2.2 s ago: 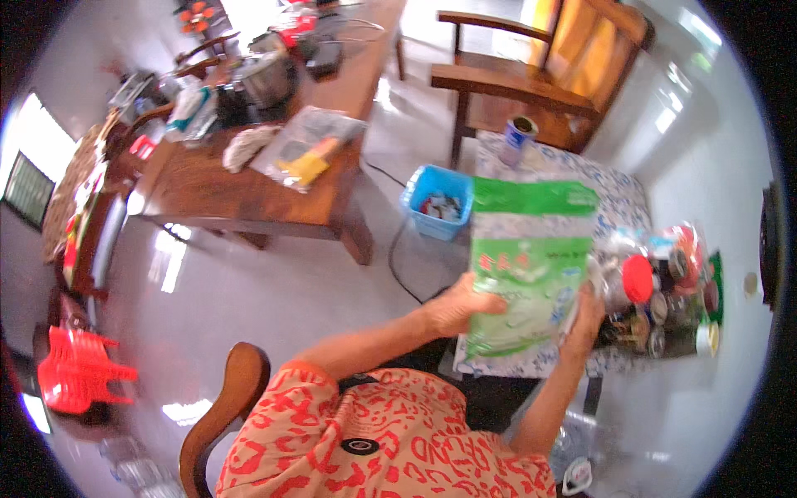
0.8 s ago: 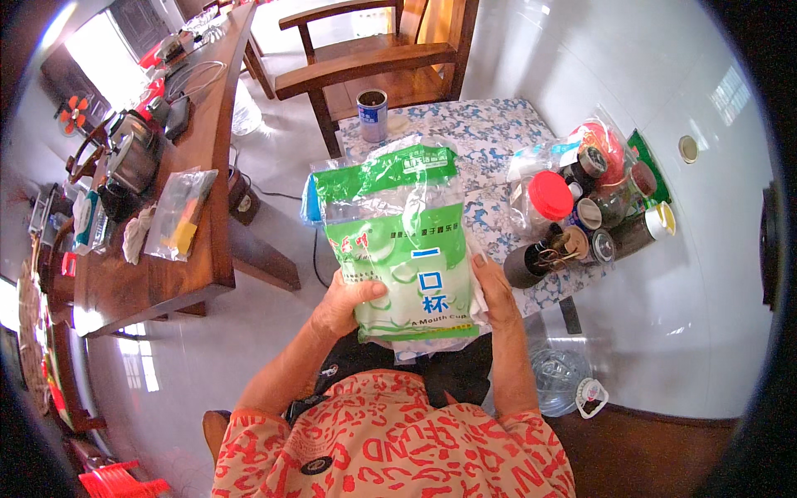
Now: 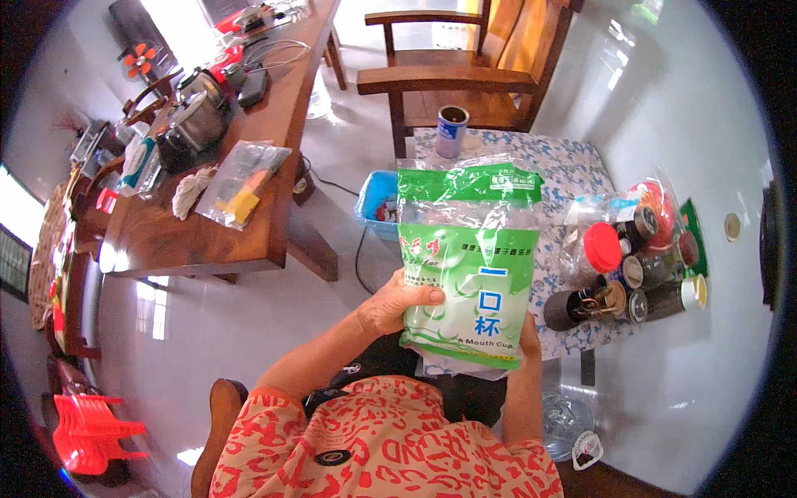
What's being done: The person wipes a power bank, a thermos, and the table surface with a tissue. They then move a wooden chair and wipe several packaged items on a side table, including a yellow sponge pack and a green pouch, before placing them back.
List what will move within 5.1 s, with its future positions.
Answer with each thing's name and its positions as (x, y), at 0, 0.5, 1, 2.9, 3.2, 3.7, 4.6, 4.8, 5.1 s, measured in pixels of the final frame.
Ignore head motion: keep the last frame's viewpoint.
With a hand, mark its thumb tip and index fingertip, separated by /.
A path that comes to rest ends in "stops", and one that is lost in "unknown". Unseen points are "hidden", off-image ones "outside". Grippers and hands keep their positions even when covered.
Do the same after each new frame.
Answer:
green plastic pouch of cups: (470, 266) (445, 232) (266, 163) (234, 170) stops
crumpled white tissue: (518, 305) (519, 293) (428, 285) (416, 294) (346, 327) (108, 241) (175, 213) stops
white wiping cloth: (191, 190) (191, 190) (191, 190) (363, 290) (409, 299) (475, 292) (465, 273) (455, 283) (489, 240)
left hand: (440, 295)/(453, 265) (424, 255)/(412, 232) (244, 166)/(244, 163) (361, 329)/(379, 286) (324, 344)/(328, 325) (179, 259)/(170, 251) (292, 229)/(287, 201) (396, 276)/(405, 251) (447, 265)/(452, 240)
right hand: (509, 298)/(488, 293) (497, 305)/(501, 278) (430, 267)/(425, 264) (385, 291)/(372, 274) (368, 296)/(351, 284) (492, 284)/(451, 278) (468, 281)/(474, 266) (459, 293)/(462, 270) (492, 245)/(494, 224)

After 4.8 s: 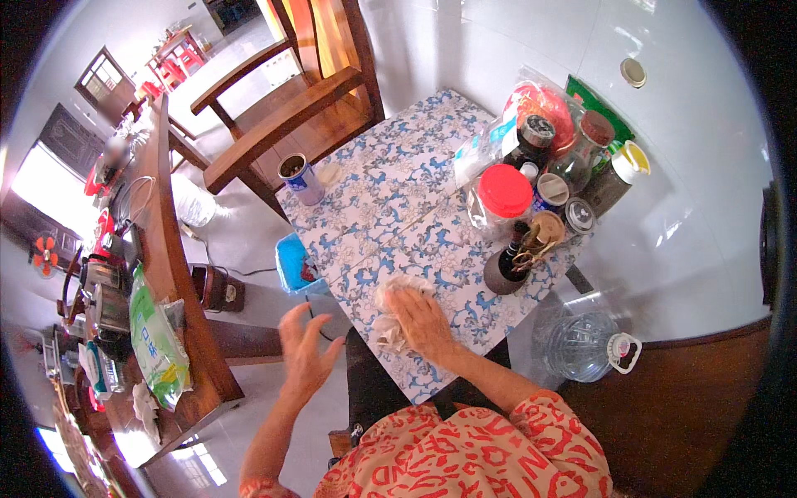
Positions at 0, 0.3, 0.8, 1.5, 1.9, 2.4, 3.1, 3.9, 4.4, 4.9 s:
white wiping cloth: (396, 309) (402, 247) (405, 198) (431, 246) (418, 248) (449, 266) (389, 273) (396, 278) (386, 265) (370, 277)
clear pouch with teal label: (486, 149) (486, 149) (486, 149) (486, 149) (420, 147) (360, 222) (363, 255) (391, 256) (412, 276) (411, 281)
left hand: (336, 343)/(327, 320) (377, 301)/(366, 277) (379, 288)/(364, 266) (478, 192)/(473, 150) (428, 188)/(419, 164) (381, 246)/(375, 231) (388, 298)/(376, 261) (411, 312)/(398, 266) (427, 337)/(412, 285) (423, 334)/(410, 284)
right hand: (403, 318)/(391, 298) (406, 254)/(396, 234) (402, 209)/(401, 186) (410, 278)/(411, 261) (409, 277)/(408, 257) (459, 268)/(466, 243) (408, 266)/(393, 239) (422, 281)/(400, 254) (404, 275)/(386, 252) (398, 277)/(380, 245)

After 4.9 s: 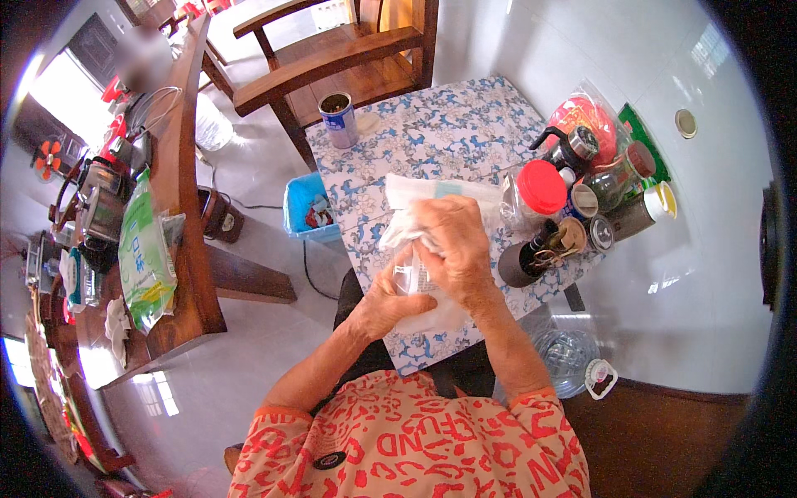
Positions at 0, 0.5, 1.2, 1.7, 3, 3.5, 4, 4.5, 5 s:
white wiping cloth: (405, 229) (421, 270) (421, 305) (421, 274) (467, 248) (513, 261) (496, 243) (404, 291) (452, 233)
clear pouch with teal label: (436, 247) (424, 224) (422, 224) (406, 205) (414, 229) (405, 230) (458, 226) (405, 238) (413, 246)
left hand: (433, 303)/(430, 250) (419, 274)/(416, 232) (383, 230)/(420, 225) (393, 234)/(400, 215) (418, 275)/(413, 237) (408, 273)/(407, 238) (421, 265)/(389, 223) (385, 244)/(410, 242) (400, 256)/(417, 233)
right hand: (425, 238)/(421, 200) (449, 290)/(434, 263) (426, 326)/(409, 308) (419, 295)/(413, 268) (473, 259)/(477, 222) (525, 256)/(528, 227) (478, 244)/(486, 223) (407, 306)/(399, 274) (459, 237)/(464, 205)

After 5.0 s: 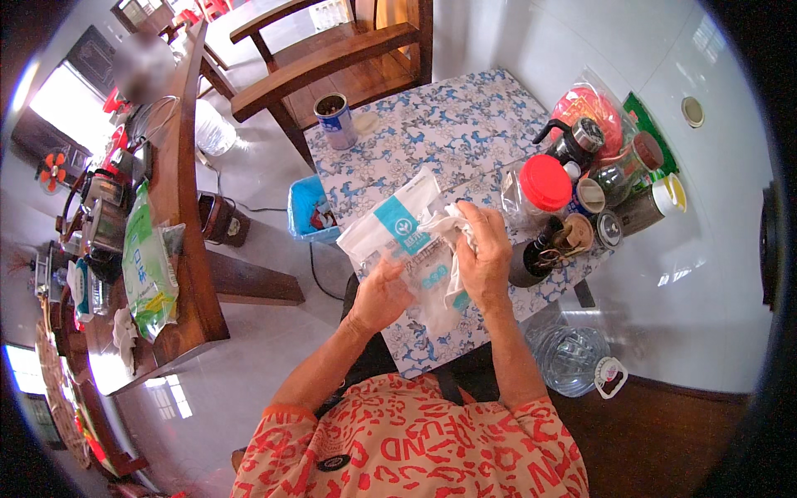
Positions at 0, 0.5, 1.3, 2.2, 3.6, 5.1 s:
white wiping cloth: (451, 234) (439, 227) (434, 226) (474, 252) (450, 307) (463, 321)
left hand: (398, 260)/(416, 235) (404, 286)/(417, 263) (408, 295)/(418, 260) (363, 242)/(402, 228) (366, 234)/(402, 218) (369, 243)/(401, 227)
right hand: (459, 238)/(462, 206) (453, 229)/(449, 201) (453, 229)/(448, 195) (483, 256)/(480, 217) (460, 331)/(442, 306) (468, 338)/(450, 317)

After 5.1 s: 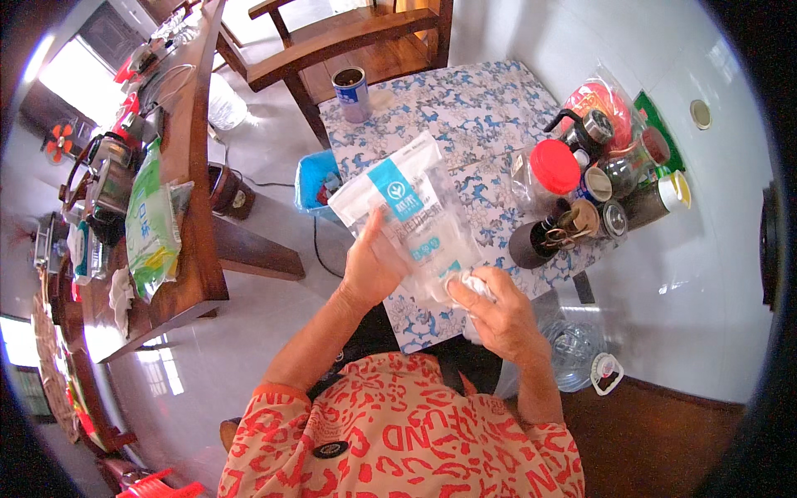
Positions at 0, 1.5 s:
white wiping cloth: (468, 291) (453, 274)
clear pouch with teal label: (411, 222) (363, 236)
left hand: (379, 207)/(411, 195) (323, 217)/(361, 217)
right hand: (473, 310)/(456, 285) (438, 282)/(428, 251)

